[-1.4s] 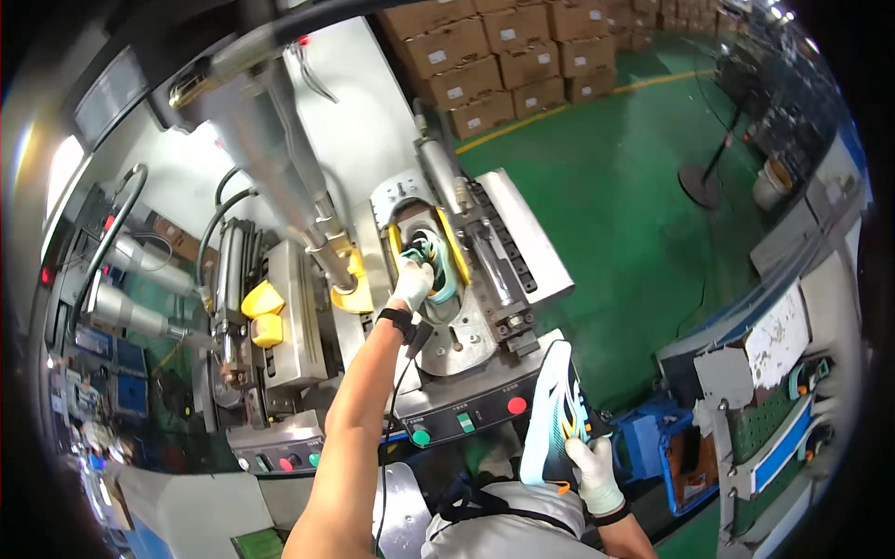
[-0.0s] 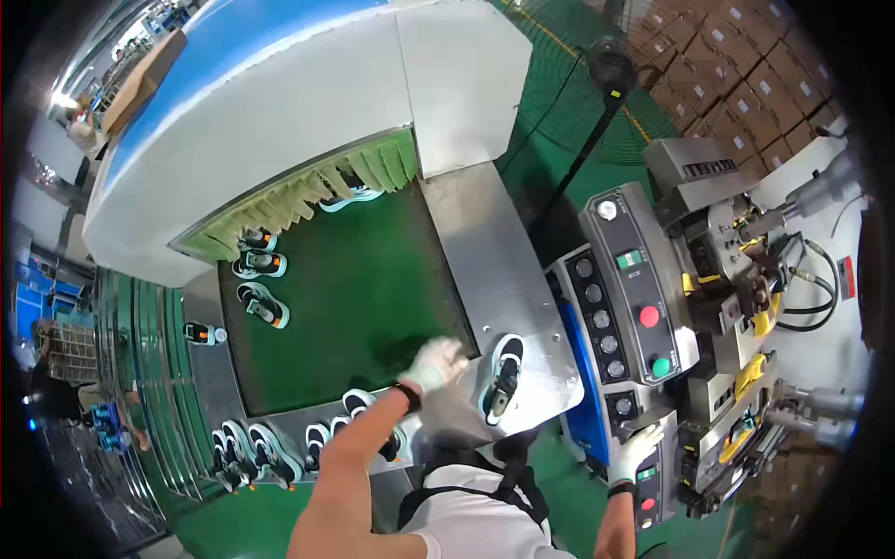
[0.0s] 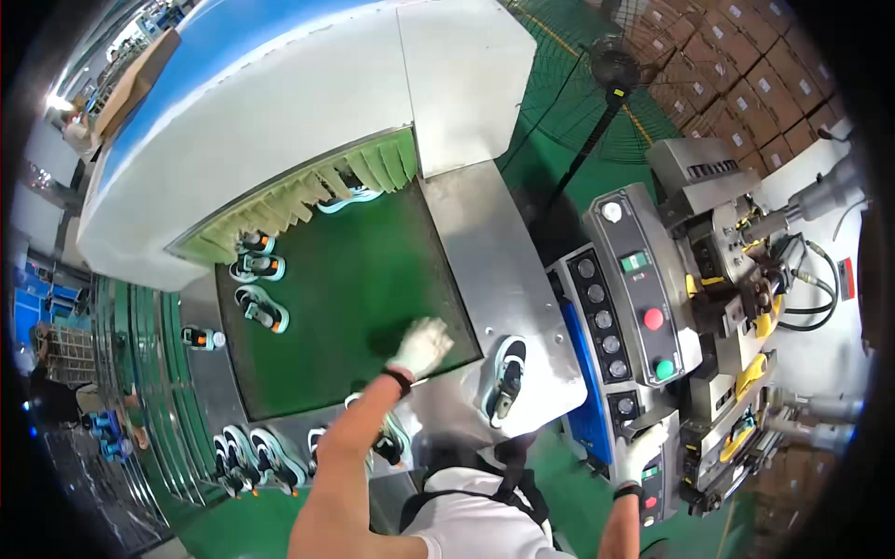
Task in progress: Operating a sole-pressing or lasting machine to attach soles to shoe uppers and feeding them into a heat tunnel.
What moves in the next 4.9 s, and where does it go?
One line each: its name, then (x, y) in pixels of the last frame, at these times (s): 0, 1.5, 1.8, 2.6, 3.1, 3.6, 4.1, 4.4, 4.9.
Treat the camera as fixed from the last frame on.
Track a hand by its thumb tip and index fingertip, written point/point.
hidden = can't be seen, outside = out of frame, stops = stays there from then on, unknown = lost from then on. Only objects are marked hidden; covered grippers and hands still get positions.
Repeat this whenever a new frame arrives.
black and mint sneaker: (348, 193) (617, 377) (721, 420) (731, 428) (717, 427) (743, 404) (741, 250) (720, 254) (708, 245)
black and mint sneaker: hidden (757, 252) (757, 252) (757, 252) (711, 244) (714, 234) (584, 290) (476, 355) (440, 369)
left hand: (438, 345)/(431, 324) (625, 368)/(642, 326) (676, 335)/(684, 305) (713, 270)/(727, 241) (693, 246)/(698, 219) (708, 224)/(703, 199) (543, 301)/(535, 271) (448, 378)/(429, 360) (458, 392)/(433, 375)
right hand: (618, 439)/(656, 420) (656, 428)/(632, 389) (701, 461)/(702, 417) (697, 454)/(701, 421) (682, 460)/(686, 434) (700, 437)/(698, 417) (720, 243)/(718, 242) (683, 241)/(686, 246) (673, 274)/(685, 255)

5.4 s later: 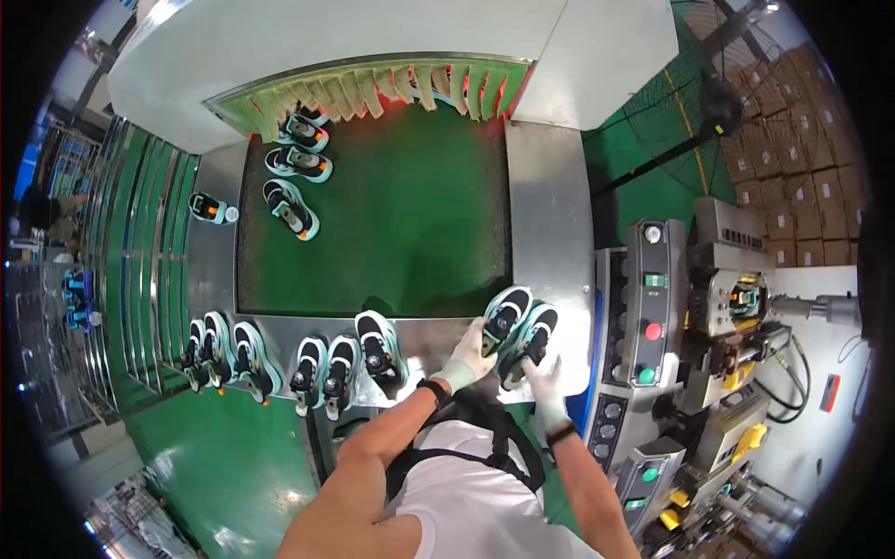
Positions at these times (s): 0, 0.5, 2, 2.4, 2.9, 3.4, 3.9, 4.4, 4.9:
black and mint sneaker: (529, 344) (562, 386) outside outside outside outside outside outside hidden
black and mint sneaker: (742, 483) (742, 483) (742, 483) (742, 483) (742, 483) (742, 483) (742, 483) (697, 452) (679, 483)
black and mint sneaker: (503, 321) (543, 346) outside stops
black and mint sneaker: (291, 208) (291, 208) (291, 208) (291, 208) (281, 221) (610, 355) outside outside (706, 488)
left hand: (484, 353)/(471, 318) (501, 362)/(502, 334) (535, 473)/(539, 463) (337, 249)/(317, 232) (276, 217)/(268, 213) (557, 373)/(563, 361) (687, 489)/(705, 474) (692, 445)/(697, 431) (658, 447)/(660, 438)
right hand: (516, 364)/(540, 347) (543, 392)/(541, 392) (523, 557)/(530, 558) (515, 473)/(527, 469) (533, 441)/(543, 435) (531, 371)/(551, 359) (605, 546)/(609, 530) (581, 553)/(584, 544) (694, 468)/(689, 469)

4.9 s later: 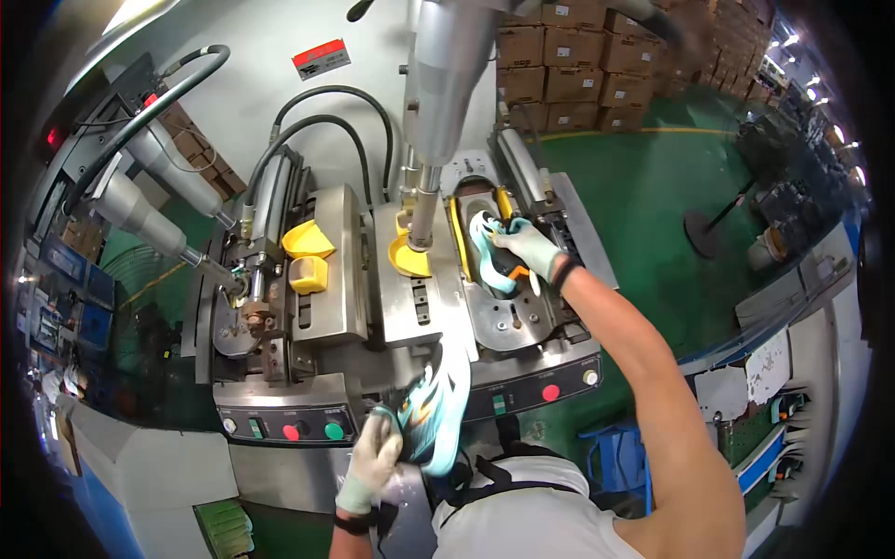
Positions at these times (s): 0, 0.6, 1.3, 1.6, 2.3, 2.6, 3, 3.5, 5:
black and mint sneaker: (436, 408) (362, 487) (369, 490) stops
black and mint sneaker: hidden hidden hidden hidden (236, 294) (236, 294) (236, 294) (236, 294) (319, 530)
black and mint sneaker: (496, 253) (467, 245) hidden hidden (475, 209) (475, 209) (475, 209) (475, 209) hidden
black and mint sneaker: hidden (237, 530) (237, 530) (246, 532) (340, 533) (327, 477) (382, 387) (384, 406) (288, 292)
left hand: (399, 437)/(397, 422) (388, 492)/(368, 493) (245, 533)/(234, 523) (248, 529)/(250, 529) (337, 547)/(336, 527) (308, 475)/(291, 449) (274, 413)/(248, 393) (250, 329)/(227, 314) (352, 551)/(333, 547)
right hand: (494, 242)/(505, 235) (471, 246)/(477, 226) (563, 420)/(565, 389) (583, 441)/(587, 414) (374, 506)/(378, 501) (375, 474)/(349, 456) (433, 419)/(396, 389) (423, 437)/(398, 405) (275, 295)/(283, 291)

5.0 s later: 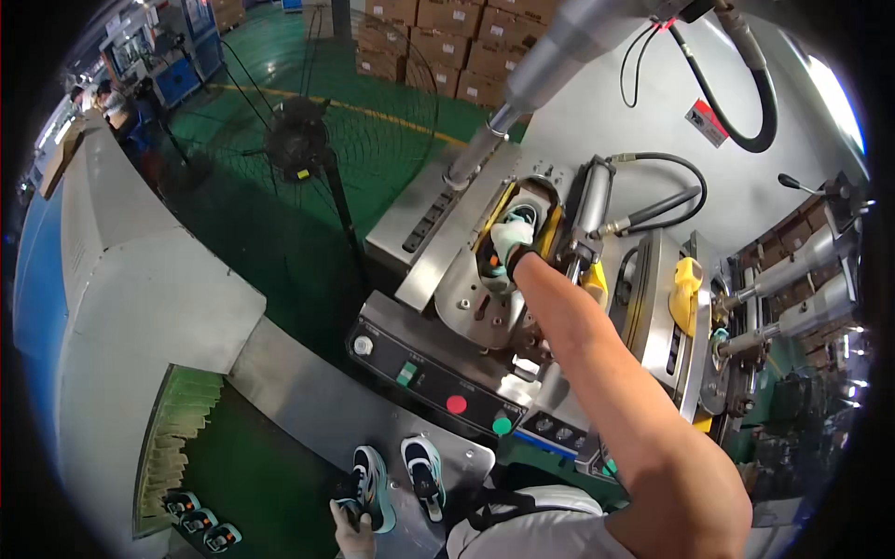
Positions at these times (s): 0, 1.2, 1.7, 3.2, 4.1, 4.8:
black and mint sneaker: (424, 477) (417, 468) (544, 540) hidden hidden hidden
black and mint sneaker: (368, 489) (378, 491) (533, 532) hidden hidden hidden
black and mint sneaker: (510, 238) (520, 259) hidden hidden hidden hidden
black and mint sneaker: (221, 537) (221, 537) (221, 537) (221, 537) (250, 521) (644, 530)
left hand: (365, 518)/(338, 499) (409, 498)/(384, 477) (488, 526)/(479, 499) (331, 481)/(325, 472) (238, 524)/(237, 520) (655, 483)/(677, 453)
right hand: (499, 229)/(504, 231) (419, 476)/(442, 458) (532, 532)/(546, 519) (556, 535)/(556, 522) (449, 532)/(458, 510) (637, 545)/(628, 525)

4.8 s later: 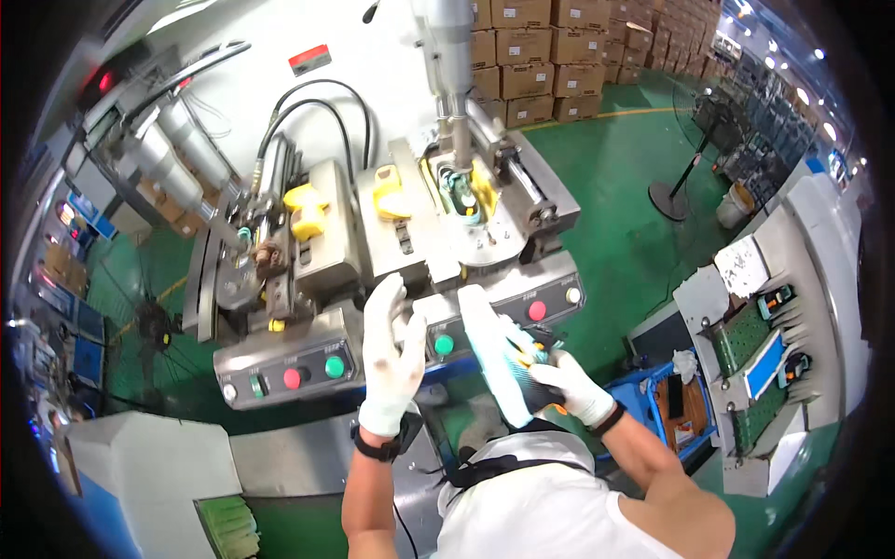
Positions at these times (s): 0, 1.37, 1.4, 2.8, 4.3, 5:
black and mint sneaker: (460, 194) (402, 433) (388, 454) (374, 460) stops
black and mint sneaker: (509, 355) (462, 194) (438, 198) hidden (450, 153) (450, 153)
black and mint sneaker: hidden hidden hidden (252, 524) (384, 267) (397, 297)
left hand: (420, 319)/(397, 283) (387, 478)/(377, 456) (384, 485)/(374, 471) (252, 523)/(252, 523) (242, 301)/(220, 294) (277, 282)/(258, 274)
right hand: (530, 372)/(512, 360) (453, 200)/(465, 198) (449, 201)/(460, 198) (587, 377)/(596, 358) (431, 291)/(402, 294) (425, 336)/(412, 317)

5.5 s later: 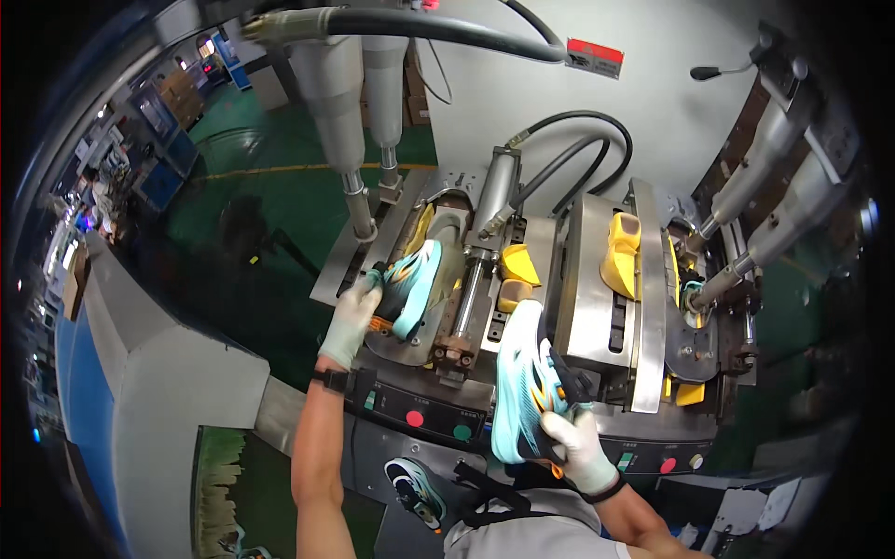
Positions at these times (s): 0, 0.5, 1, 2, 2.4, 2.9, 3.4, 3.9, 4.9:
black and mint sneaker: (418, 495) (418, 495) (418, 495) (418, 486) (547, 526) hidden hidden hidden hidden
black and mint sneaker: (406, 289) (345, 480) (386, 504) (380, 495) (512, 514) outside (749, 541) hidden hidden
black and mint sneaker: (534, 387) (433, 261) (436, 253) (411, 256) hidden hidden hidden hidden hidden
black and mint sneaker: outside outside outside outside outside outside outside outside (324, 554)
left hand: (375, 294)/(377, 285) (335, 501)/(325, 488) (403, 527)/(379, 516) (401, 508)/(379, 497) (500, 536)/(497, 510) outside/(721, 554) (725, 557)/(748, 534) (333, 515)/(329, 509) (321, 555)/(320, 554)
right hand: (542, 416)/(539, 378) (427, 245)/(429, 244) (417, 255)/(428, 249) (418, 494)/(429, 479) (541, 533)/(550, 516) unknown

